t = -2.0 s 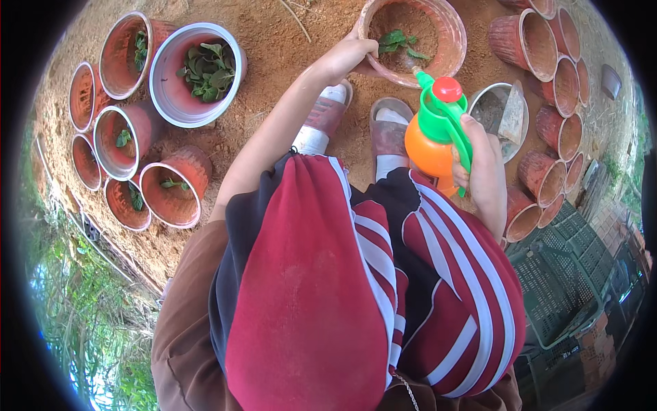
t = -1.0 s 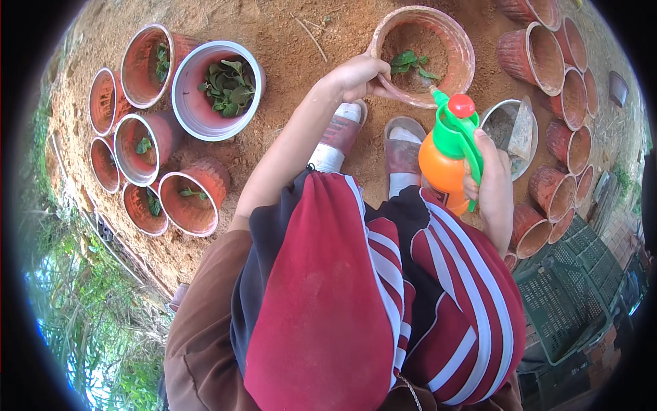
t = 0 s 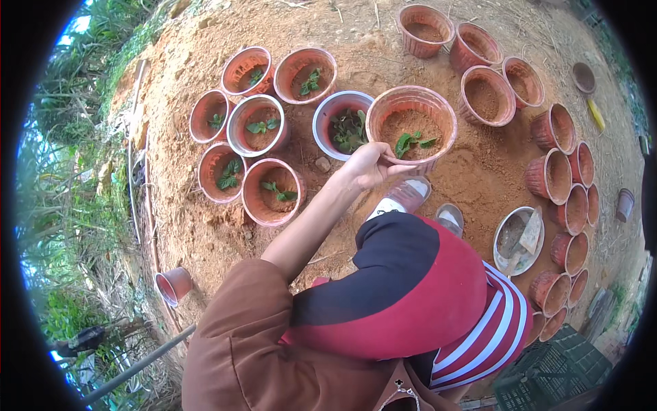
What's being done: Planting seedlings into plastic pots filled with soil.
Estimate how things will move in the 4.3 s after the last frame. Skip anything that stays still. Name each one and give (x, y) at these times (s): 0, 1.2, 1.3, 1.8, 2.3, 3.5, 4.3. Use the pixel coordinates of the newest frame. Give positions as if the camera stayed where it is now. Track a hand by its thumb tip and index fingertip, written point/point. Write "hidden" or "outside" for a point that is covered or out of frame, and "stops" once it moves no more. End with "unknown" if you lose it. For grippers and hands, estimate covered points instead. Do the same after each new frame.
terracotta plastic pot with seedling: (412, 126) (299, 37) (280, 37) (289, 36) stops
orange and green spray bottle: hidden hidden hidden hidden (487, 347) (513, 305) (513, 305)
terracotta plastic pot with soil: (424, 30) (424, 30) (424, 30) (424, 30) (424, 30) (432, 118) (479, 168)
left hand: (390, 151)/(396, 154) (313, 39)/(314, 34) (294, 35)/(297, 29) (351, 92)/(366, 90) (462, 90)/(446, 88) (400, 125)/(397, 103) (459, 158)/(461, 135)
right hand: (483, 272)/(479, 277) (498, 246)/(496, 248) (494, 247)/(492, 249) (488, 341)/(485, 341) (473, 359)/(473, 357) (512, 176)/(513, 173) (499, 187)/(502, 191)

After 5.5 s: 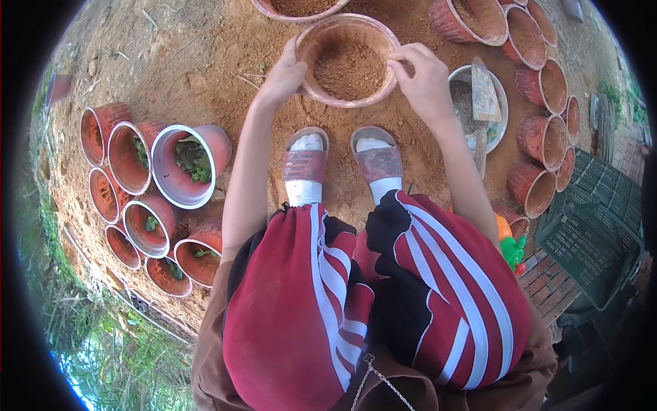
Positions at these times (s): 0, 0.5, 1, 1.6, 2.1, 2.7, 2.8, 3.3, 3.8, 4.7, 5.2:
terracotta plastic pot with soil: (348, 61) (359, 71) (354, 69) (354, 69) (354, 69) (354, 69) (354, 69) (354, 69) (354, 69) (354, 69) (360, 72)
metal hand trowel: (485, 105) (481, 101) (516, 149) (542, 141) (526, 104) (440, 106) (431, 104) (395, 98) (435, 86) (449, 95) (426, 70)
white floral-patterned bowl: (474, 109) (474, 109) (470, 109) (481, 70) (433, 46) (389, 50) (383, 49) (322, 43) (224, 72) (231, 84) (231, 83)
left hand: (304, 66)/(303, 39) (313, 74)/(309, 46) (447, 107)/(436, 109) (433, 76)/(431, 57) (363, 50)/(365, 24) (321, 53)/(321, 25) (313, 57)/(317, 9) (257, 64)/(254, 38) (214, 125)/(210, 111) (249, 115)/(259, 111) (337, 94)/(320, 64)
right hand: (389, 68)/(389, 64) (473, 139)/(488, 132) (494, 170)/(486, 166) (518, 180)/(512, 180) (533, 178)/(535, 163) (502, 122)/(503, 116) (493, 121)/(492, 113) (466, 118)/(458, 100) (504, 126)/(498, 106) (505, 137)/(501, 115) (482, 109)/(482, 94)

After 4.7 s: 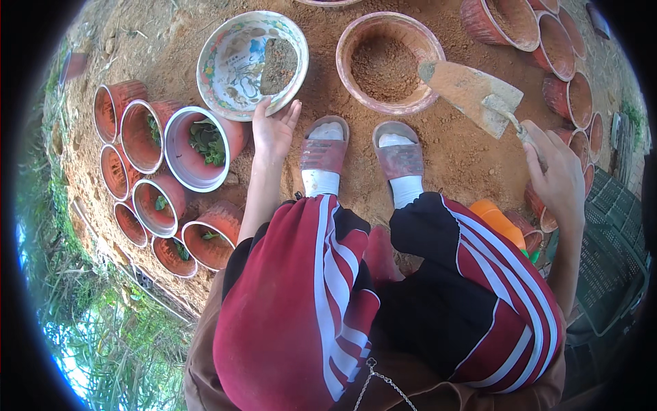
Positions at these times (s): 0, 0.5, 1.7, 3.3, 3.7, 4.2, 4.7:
terracotta plastic pot with soil: (390, 64) (387, 63) (389, 66) (391, 67) (401, 73) (401, 72) (395, 64)
metal hand trowel: (477, 97) (456, 68) (411, 89) (418, 91) (433, 57) (428, 77) (409, 94)
left hand: (269, 99)/(280, 95) (363, 84)/(346, 52) (368, 93)/(363, 76) (361, 96)/(364, 90) (401, 106)/(415, 113) (360, 93)/(368, 98) (384, 104)/(400, 95)
right hand: (531, 147)/(529, 123) (512, 115)/(513, 100) (449, 118)/(443, 92) (452, 130)/(454, 110) (456, 100)/(463, 84) (467, 114)/(471, 105) (432, 133)/(441, 126)

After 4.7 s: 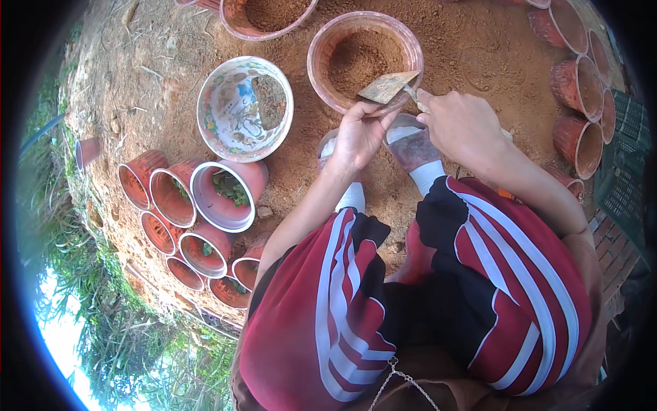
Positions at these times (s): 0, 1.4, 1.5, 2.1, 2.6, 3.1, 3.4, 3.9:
terracotta plastic pot with soil: (364, 64) (370, 72) (371, 70) (365, 68) (351, 71) (350, 57) (359, 61) (344, 71)
metal hand trowel: (391, 87) (390, 57) (398, 60) (381, 42) (389, 69) (395, 52) (423, 44) (426, 53)
left hand: (374, 105)/(388, 90) (342, 95)/(345, 76) (351, 104)/(353, 83) (343, 101)/(354, 97) (358, 109)/(370, 100) (329, 90)/(337, 92) (350, 97)/(358, 95) (361, 105)/(379, 99)
right hand: (426, 118)/(434, 108) (429, 77)/(442, 73) (441, 80)/(452, 75) (426, 87)/(429, 67) (432, 100)/(436, 82) (453, 100)/(457, 83) (485, 91)/(485, 73) (480, 106)/(482, 87)

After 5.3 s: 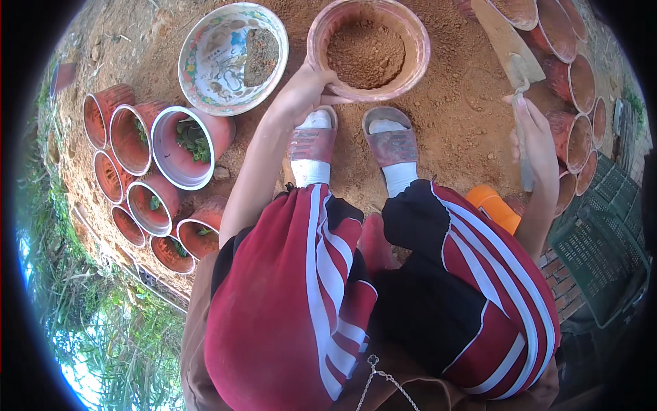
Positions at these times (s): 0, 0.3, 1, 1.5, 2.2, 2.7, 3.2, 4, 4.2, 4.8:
terracotta plastic pot with soil: (368, 48) (363, 43) (364, 51) (364, 51) (360, 51) (363, 47) (354, 48) (342, 26) (334, 38) (312, 50)
metal hand trowel: (513, 53) (460, 80) (510, 105) (458, 87) (459, 92) (422, 131) (453, 99) (392, 109) (387, 106) (428, 76)
left hand: (337, 76)/(341, 70) (333, 72)/(331, 56) (335, 79)/(338, 73) (331, 80)/(336, 78) (324, 79)/(329, 79) (329, 75)/(336, 78) (318, 75)/(327, 78) (294, 52)/(308, 60) (285, 73)/(303, 76) (276, 89)/(290, 90)
right hand: (516, 100)/(506, 111) (473, 103)/(465, 130) (496, 130)/(500, 134) (445, 136)/(460, 120) (459, 144)/(469, 124) (441, 179)/(444, 159) (467, 147)/(473, 129) (423, 151)/(426, 131) (415, 148)/(418, 130) (444, 125)/(449, 111)

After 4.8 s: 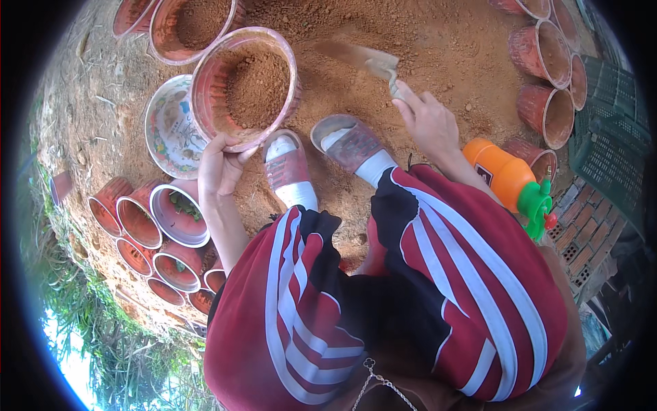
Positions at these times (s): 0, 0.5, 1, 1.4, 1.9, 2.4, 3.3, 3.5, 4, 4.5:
terracotta plastic pot with soil: (246, 88) (283, 68) (298, 66) (297, 66) (296, 70) (294, 70) (287, 73) (291, 66) (300, 63) (306, 59)
metal hand trowel: (364, 59) (439, 49) (414, 66) (402, 36) (393, 46) outside outside (422, 38) (382, 55) (382, 55)
left hand: (231, 136)/(244, 131) (273, 107)/(285, 107) (295, 106)/(311, 102) (295, 106)/(311, 103) (296, 110)/(308, 103) (294, 111)/(304, 105) (288, 113)/(298, 105) (284, 106)/(291, 103) (292, 105)/(303, 104) (283, 99)/(287, 93)
right hand: (402, 99)/(403, 82) (461, 91)/(457, 91) (426, 97)/(426, 102) (412, 59)/(411, 67) (420, 65)/(411, 72) (525, 31)/(511, 32) (502, 19)/(504, 22) (450, 76)/(444, 88) (328, 66)/(315, 59) (308, 65)/(309, 65)

